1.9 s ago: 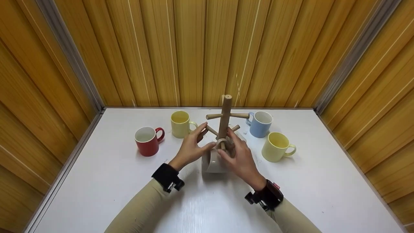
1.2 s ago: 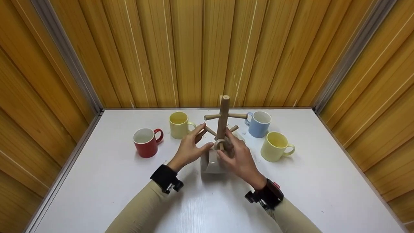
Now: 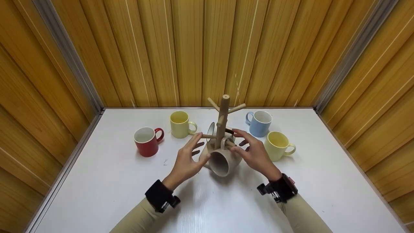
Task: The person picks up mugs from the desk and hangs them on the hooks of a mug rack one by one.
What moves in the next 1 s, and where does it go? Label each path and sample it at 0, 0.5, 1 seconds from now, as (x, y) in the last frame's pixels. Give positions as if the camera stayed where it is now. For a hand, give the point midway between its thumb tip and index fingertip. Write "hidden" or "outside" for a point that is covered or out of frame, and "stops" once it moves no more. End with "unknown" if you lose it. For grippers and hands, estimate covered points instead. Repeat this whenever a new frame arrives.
left hand: (209, 145) (214, 155) (222, 159)
right hand: (235, 142) (242, 139) (243, 133)

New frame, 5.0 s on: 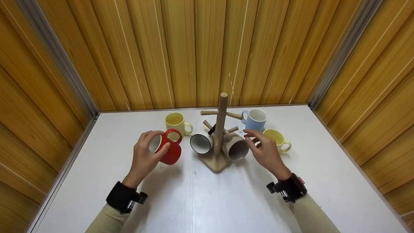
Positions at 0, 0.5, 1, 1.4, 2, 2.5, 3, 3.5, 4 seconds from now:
red mug: (166, 149) (183, 159) (206, 167) (215, 168) (218, 165) (220, 164) (219, 165) (218, 163) (216, 162)
left hand: (170, 141) (186, 149) (208, 155) (215, 157) (216, 158) (214, 162) stops
right hand: (248, 138) (239, 143) (227, 163) (226, 167) (228, 166) (231, 164) stops

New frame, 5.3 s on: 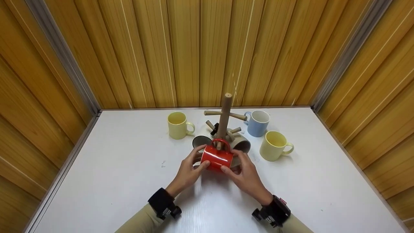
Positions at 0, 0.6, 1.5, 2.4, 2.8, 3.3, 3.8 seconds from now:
left hand: (212, 156) (211, 157) (212, 158) (206, 155) (212, 147) (221, 143) (225, 141)
right hand: (228, 161) (229, 163) (230, 163) (231, 163) (233, 163) (241, 152) (243, 134)

